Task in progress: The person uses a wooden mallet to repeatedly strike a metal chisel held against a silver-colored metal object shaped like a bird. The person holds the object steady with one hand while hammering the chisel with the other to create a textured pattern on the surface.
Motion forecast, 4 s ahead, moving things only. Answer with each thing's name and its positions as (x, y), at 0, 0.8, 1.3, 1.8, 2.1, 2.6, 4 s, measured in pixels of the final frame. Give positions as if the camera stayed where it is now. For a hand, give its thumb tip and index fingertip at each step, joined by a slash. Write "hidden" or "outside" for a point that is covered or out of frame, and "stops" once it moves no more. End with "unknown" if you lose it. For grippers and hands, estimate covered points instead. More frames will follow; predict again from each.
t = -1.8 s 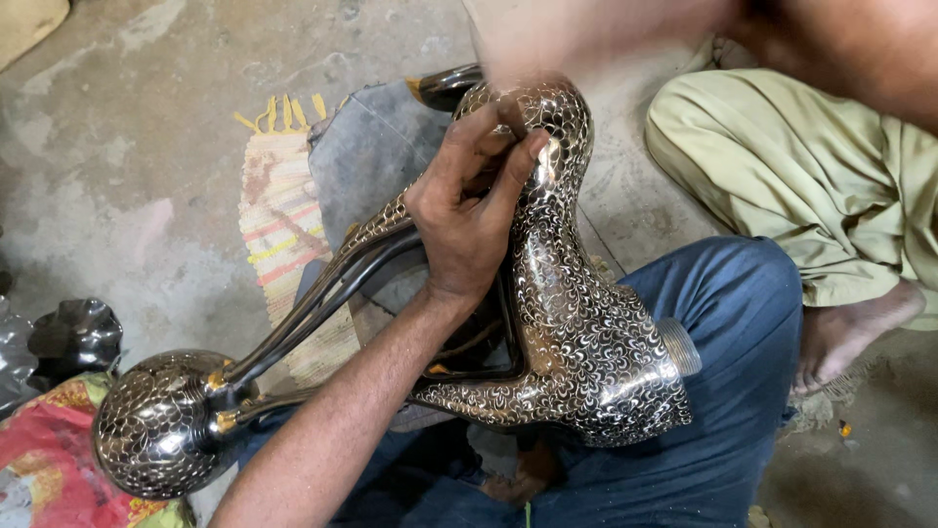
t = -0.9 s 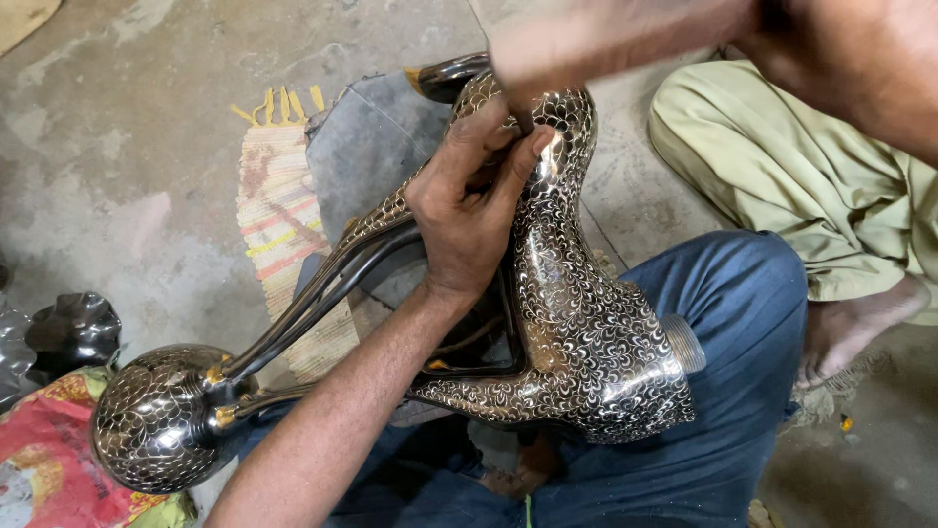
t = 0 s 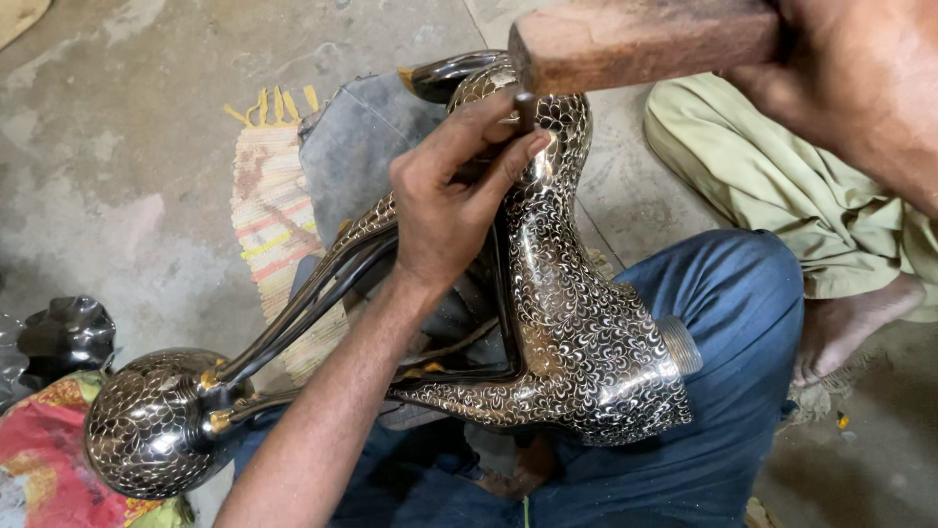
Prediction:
wooden mallet: (663, 40) (658, 50) (683, 11) (658, 53) (684, 18) (772, 10) (673, 37)
small metal chisel: (525, 113) (534, 121) (545, 104) (540, 116) (544, 98) stops
left hand: (531, 147)/(512, 97) (546, 144)/(528, 99) (547, 146)/(530, 98) (546, 142)/(527, 89) (543, 145)/(526, 92) (546, 142)/(525, 86) (546, 145)/(535, 99)
right hand: (707, 64)/(715, 8) (719, 74)/(725, 5) (716, 71)/(720, 16) (719, 57)/(736, 43) (708, 44)/(734, 41) (716, 53)/(738, 42) (704, 82)/(733, 51)

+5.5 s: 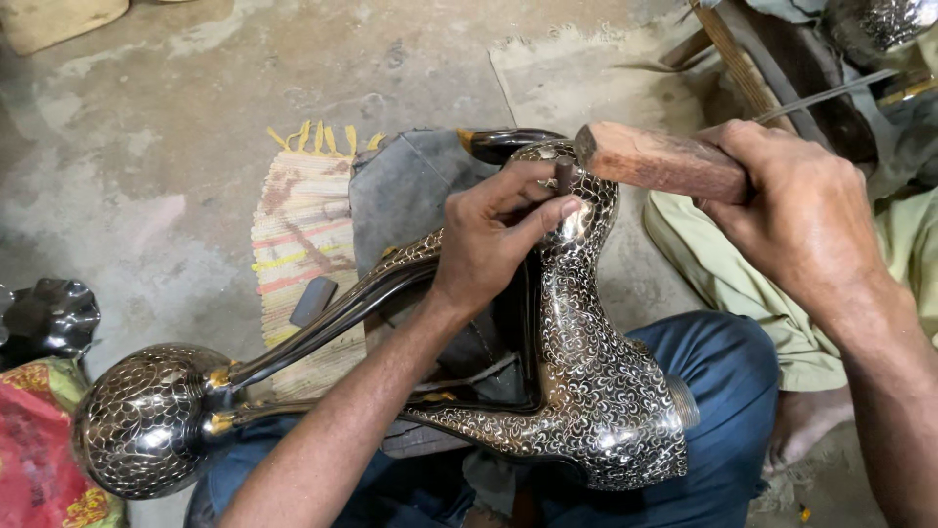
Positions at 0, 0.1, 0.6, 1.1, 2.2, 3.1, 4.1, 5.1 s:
wooden mallet: (677, 164) (674, 156) (665, 155) (667, 152) (678, 140) (725, 137) (709, 162) (685, 187)
small metal chisel: (564, 177) (574, 186) (571, 192) (575, 192) (583, 184) (585, 185) (585, 190) (581, 197)
right hand: (701, 194)/(708, 142) (698, 190)/(710, 144) (714, 173)/(736, 141) (708, 169)/(729, 130) (709, 176)/(728, 133) (695, 199)/(726, 162) (709, 202)/(745, 168) (717, 214)/(739, 190)

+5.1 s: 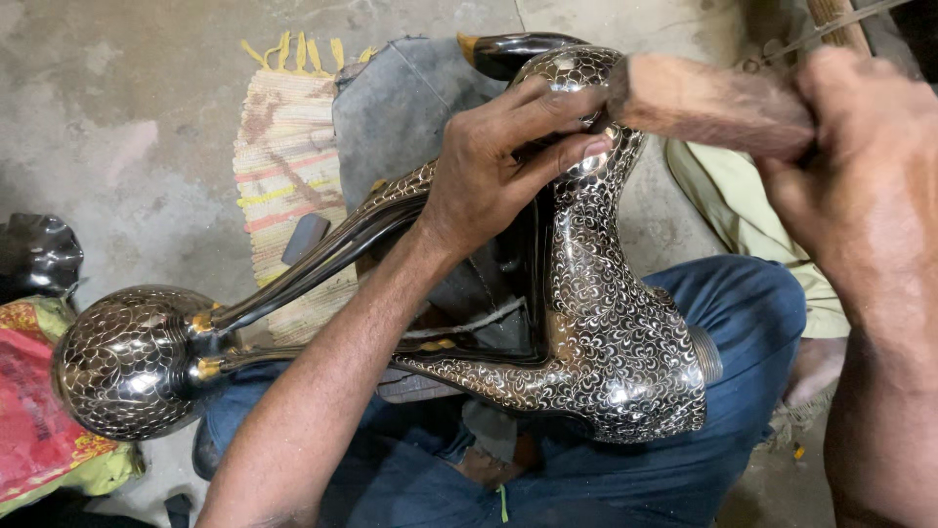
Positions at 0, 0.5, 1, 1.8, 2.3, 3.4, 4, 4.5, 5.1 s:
wooden mallet: (725, 109) (773, 83) (751, 85) (682, 98) (698, 45) (678, 77) (680, 76) (687, 84) (696, 73)
small metal chisel: (602, 120) (609, 115) (607, 113) (574, 110) (573, 106) (567, 124) (571, 118) stops
left hand: (595, 151)/(599, 93) (594, 153)/(599, 100) (592, 153)/(598, 102) (573, 149)/(565, 95) (572, 144)/(559, 97) (570, 150)/(562, 106) (568, 151)/(558, 108) (568, 153)/(562, 104) (566, 156)/(565, 104)
right hand: (759, 142)/(792, 112) (766, 129)/(805, 119) (751, 135)/(777, 108) (735, 124)/(748, 95) (735, 72)/(762, 43) (736, 104)/(753, 45) (718, 107)/(756, 48) (744, 117)/(766, 61) (748, 128)/(782, 76)

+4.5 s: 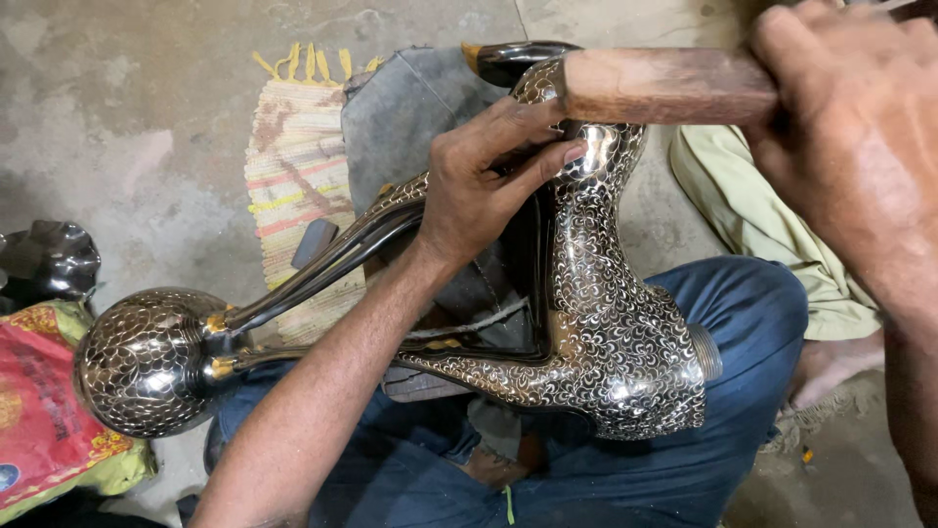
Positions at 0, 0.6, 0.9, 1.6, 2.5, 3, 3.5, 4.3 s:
wooden mallet: (686, 88) (694, 77) (737, 76) (660, 110) (708, 53) (700, 53) (757, 31) (786, 12)
small metal chisel: (570, 129) (575, 124) (575, 125) (629, 88) (596, 97) (595, 101) (604, 94) (612, 86)
left hand: (571, 156)/(564, 109) (568, 159)/(567, 109) (564, 163)/(562, 118) (619, 128)/(618, 73) (591, 130)/(590, 82) (593, 132)/(592, 88) (598, 131)/(597, 83) (603, 123)/(607, 68)
right hand: (743, 119)/(762, 65) (747, 130)/(778, 79) (746, 143)/(779, 103) (684, 156)/(707, 114) (777, 94)/(802, 56) (758, 93)/(795, 25) (758, 113)/(784, 59) (764, 68)/(806, 29)

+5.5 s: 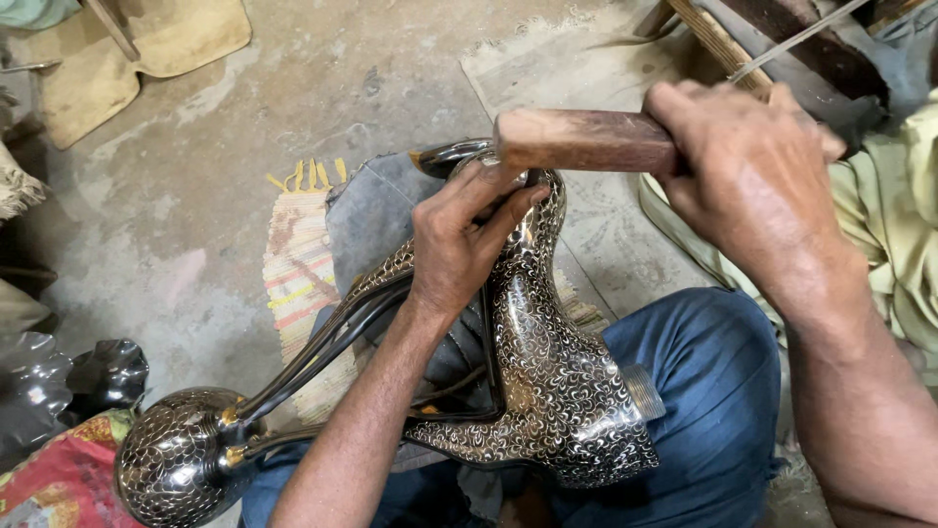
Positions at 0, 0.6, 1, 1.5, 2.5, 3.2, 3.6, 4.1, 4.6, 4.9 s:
wooden mallet: (604, 141) (647, 103) (647, 104) (616, 138) (628, 152) (676, 124) (694, 120) (618, 156) (638, 156) (625, 171)
small metal chisel: (523, 176) (537, 167) (538, 165) (536, 171) (536, 178) (544, 172) (547, 170) (539, 179) (538, 162) (531, 165)
right hand: (664, 141)/(672, 130) (630, 165)/(645, 112) (651, 150)/(671, 106) (671, 156)/(685, 135) (671, 176)/(692, 158) (681, 179)/(701, 158) (661, 175)/(690, 151) (657, 185)/(677, 152) (669, 193)/(694, 170) (663, 203)/(670, 174)

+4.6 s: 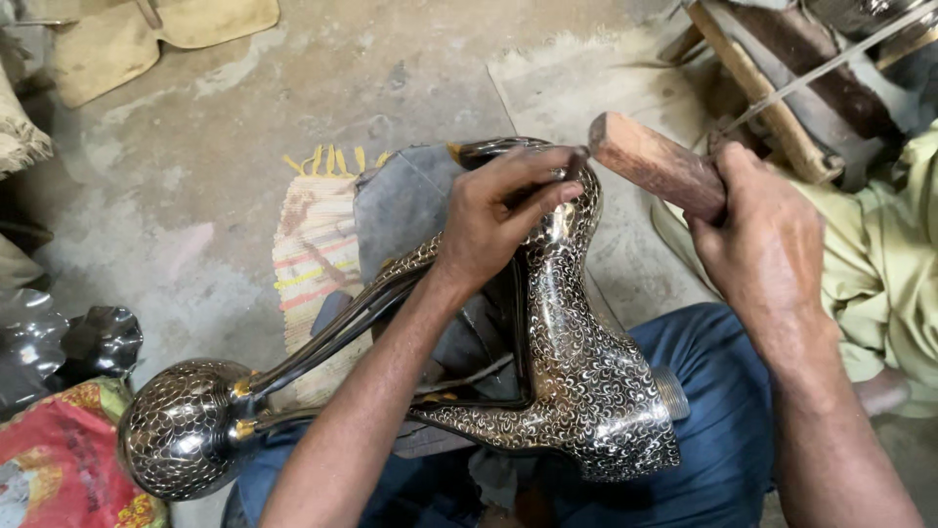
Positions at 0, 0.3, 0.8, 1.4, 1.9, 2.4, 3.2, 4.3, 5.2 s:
wooden mallet: (667, 170) (649, 185) (657, 102) (645, 141) (655, 135) (652, 128) (637, 139) (677, 85) (637, 131)
right hand: (693, 209)/(720, 189) (683, 219)/(694, 191) (696, 130)/(712, 101) (702, 159)/(708, 119) (718, 145)/(727, 110) (713, 156)/(717, 115) (696, 154)/(708, 108) (692, 154)/(709, 113) (677, 173)/(703, 132)

